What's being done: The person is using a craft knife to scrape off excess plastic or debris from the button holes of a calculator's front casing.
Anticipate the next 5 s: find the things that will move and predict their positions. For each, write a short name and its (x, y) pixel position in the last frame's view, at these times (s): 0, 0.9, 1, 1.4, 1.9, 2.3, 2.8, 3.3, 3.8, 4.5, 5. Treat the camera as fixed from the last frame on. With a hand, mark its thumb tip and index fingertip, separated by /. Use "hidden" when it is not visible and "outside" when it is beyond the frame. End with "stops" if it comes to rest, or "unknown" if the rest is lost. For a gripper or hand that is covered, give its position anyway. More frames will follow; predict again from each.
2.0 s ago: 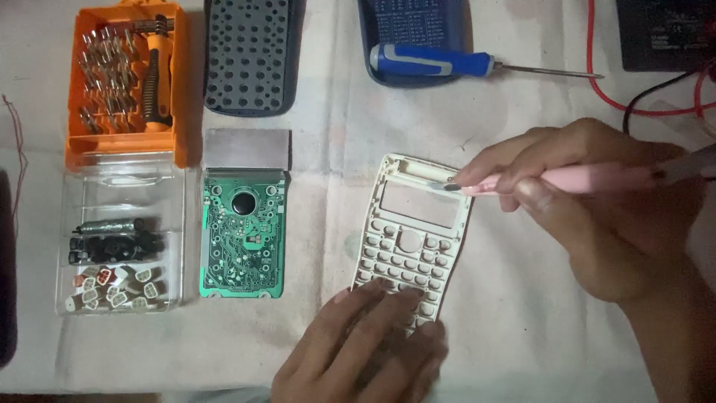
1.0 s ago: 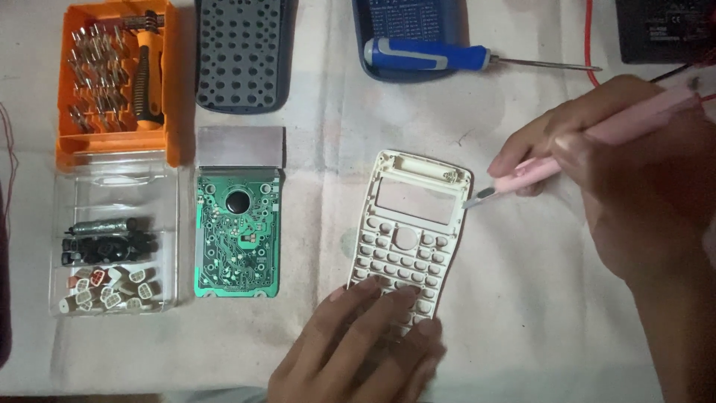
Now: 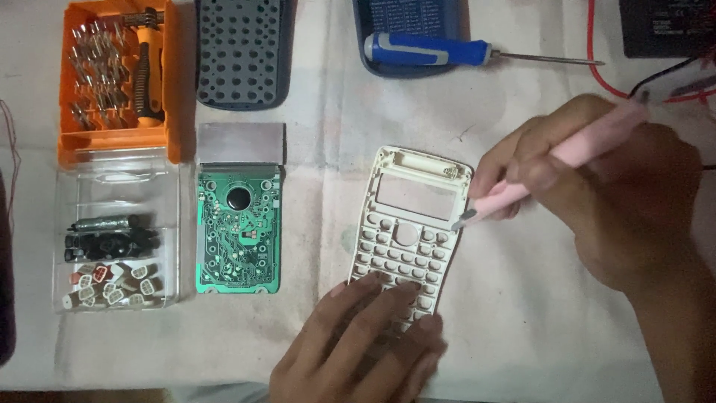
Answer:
pink craft knife: (562, 158) (552, 155) (551, 154) (544, 151) (533, 171) (519, 177) (523, 174) (524, 180) (513, 182) (499, 186) (487, 197)
right hand: (519, 152)/(523, 175) (513, 148)/(515, 173) (511, 148)/(516, 175) (519, 156)/(507, 176) (499, 173)/(500, 194) (481, 188)/(475, 207) (480, 175)/(465, 216) (486, 188)/(489, 212) (483, 192)/(470, 200) (468, 196)/(459, 202) (453, 208)/(445, 214)

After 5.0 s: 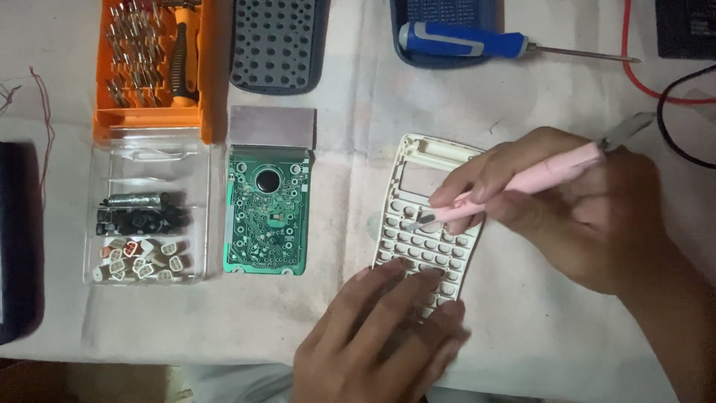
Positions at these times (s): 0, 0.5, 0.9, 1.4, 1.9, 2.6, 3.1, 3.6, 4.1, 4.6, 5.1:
pink craft knife: (524, 184) (514, 207) (504, 213) (518, 189) (521, 196) (560, 179) (538, 159) (539, 169) (543, 193) (557, 180) (528, 189)
right hand: (488, 194)/(478, 200) (467, 223)/(461, 223) (465, 232)/(449, 236) (488, 200)/(476, 215) (496, 206)/(477, 220) (526, 176)/(525, 207) (514, 164)/(506, 188) (504, 172)/(497, 194) (525, 216)/(499, 204) (560, 190)/(511, 193) (534, 189)/(497, 198)

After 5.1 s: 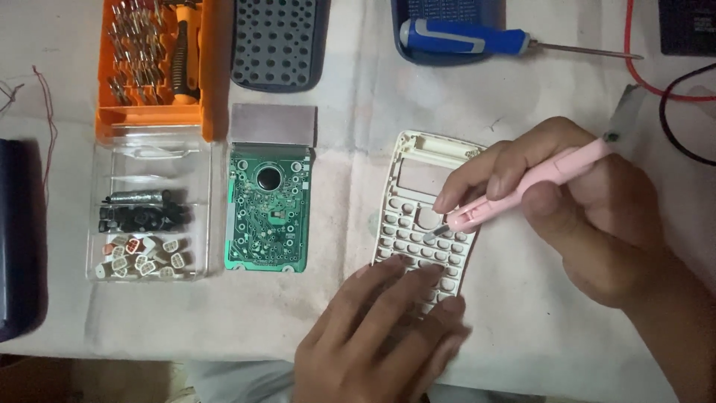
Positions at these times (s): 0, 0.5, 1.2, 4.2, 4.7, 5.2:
pink craft knife: (528, 186) (532, 187) (532, 354) hidden (587, 338) (517, 256)
left hand: (465, 319)/(454, 305) (450, 341)/(435, 322) (440, 342)/(419, 323) (438, 344)/(426, 317) stops
right hand: (533, 186)/(497, 195) (529, 184)/(501, 188) outside/(495, 355) unknown

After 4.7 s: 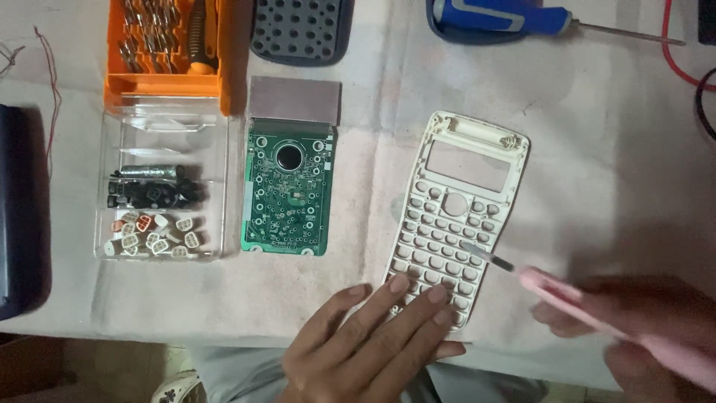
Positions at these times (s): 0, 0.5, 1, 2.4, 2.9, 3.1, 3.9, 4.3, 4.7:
pink craft knife: (615, 331) (550, 247) (545, 243) (550, 212) (594, 233) (608, 241) (561, 206) (535, 158) (561, 171)
right hand: (600, 351)/(535, 282) (529, 238)/(492, 235) (530, 233)/(485, 236) (554, 207)/(505, 223) (593, 234)/(551, 242) (608, 241)/(559, 234) (537, 221)/(518, 239) (515, 168)/(506, 194) (543, 171)/(519, 205)

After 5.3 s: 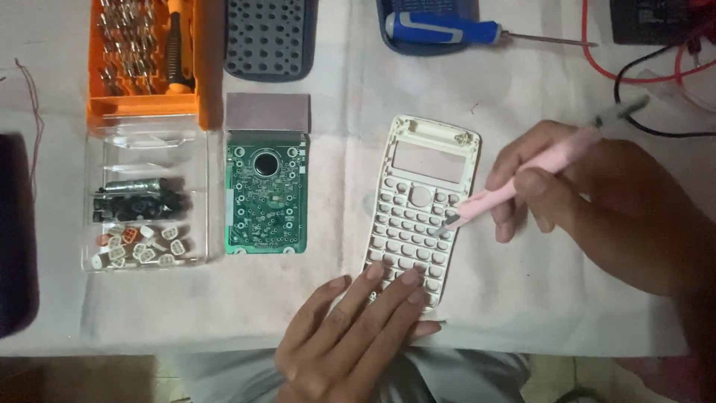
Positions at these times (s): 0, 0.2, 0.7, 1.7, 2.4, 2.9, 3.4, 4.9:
pink craft knife: (531, 171) (546, 188) (559, 198) (500, 218) (522, 213) (568, 222) (497, 272) (529, 323)
right hand: (520, 177)/(503, 221) (532, 195)/(528, 236) (549, 198)/(517, 223) (488, 223)/(452, 213) (514, 212)/(479, 217) (539, 215)/(501, 232) (464, 269)/(433, 247) (503, 331)/(489, 290)

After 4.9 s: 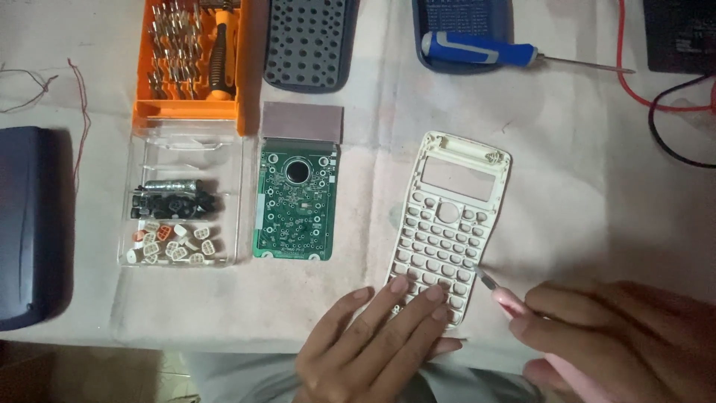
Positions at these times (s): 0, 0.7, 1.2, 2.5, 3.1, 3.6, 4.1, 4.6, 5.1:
pink craft knife: (554, 353) (548, 351) (528, 221) (502, 205) (575, 221) (517, 212) (511, 217) (557, 225) (570, 293)
right hand: (524, 358)/(515, 316) (519, 367)/(511, 317) (485, 236)/(499, 253) (483, 202)/(450, 220) (567, 206)/(531, 232) (506, 204)/(476, 216) (499, 212)/(467, 223) (551, 215)/(513, 232) (560, 299)/(523, 275)

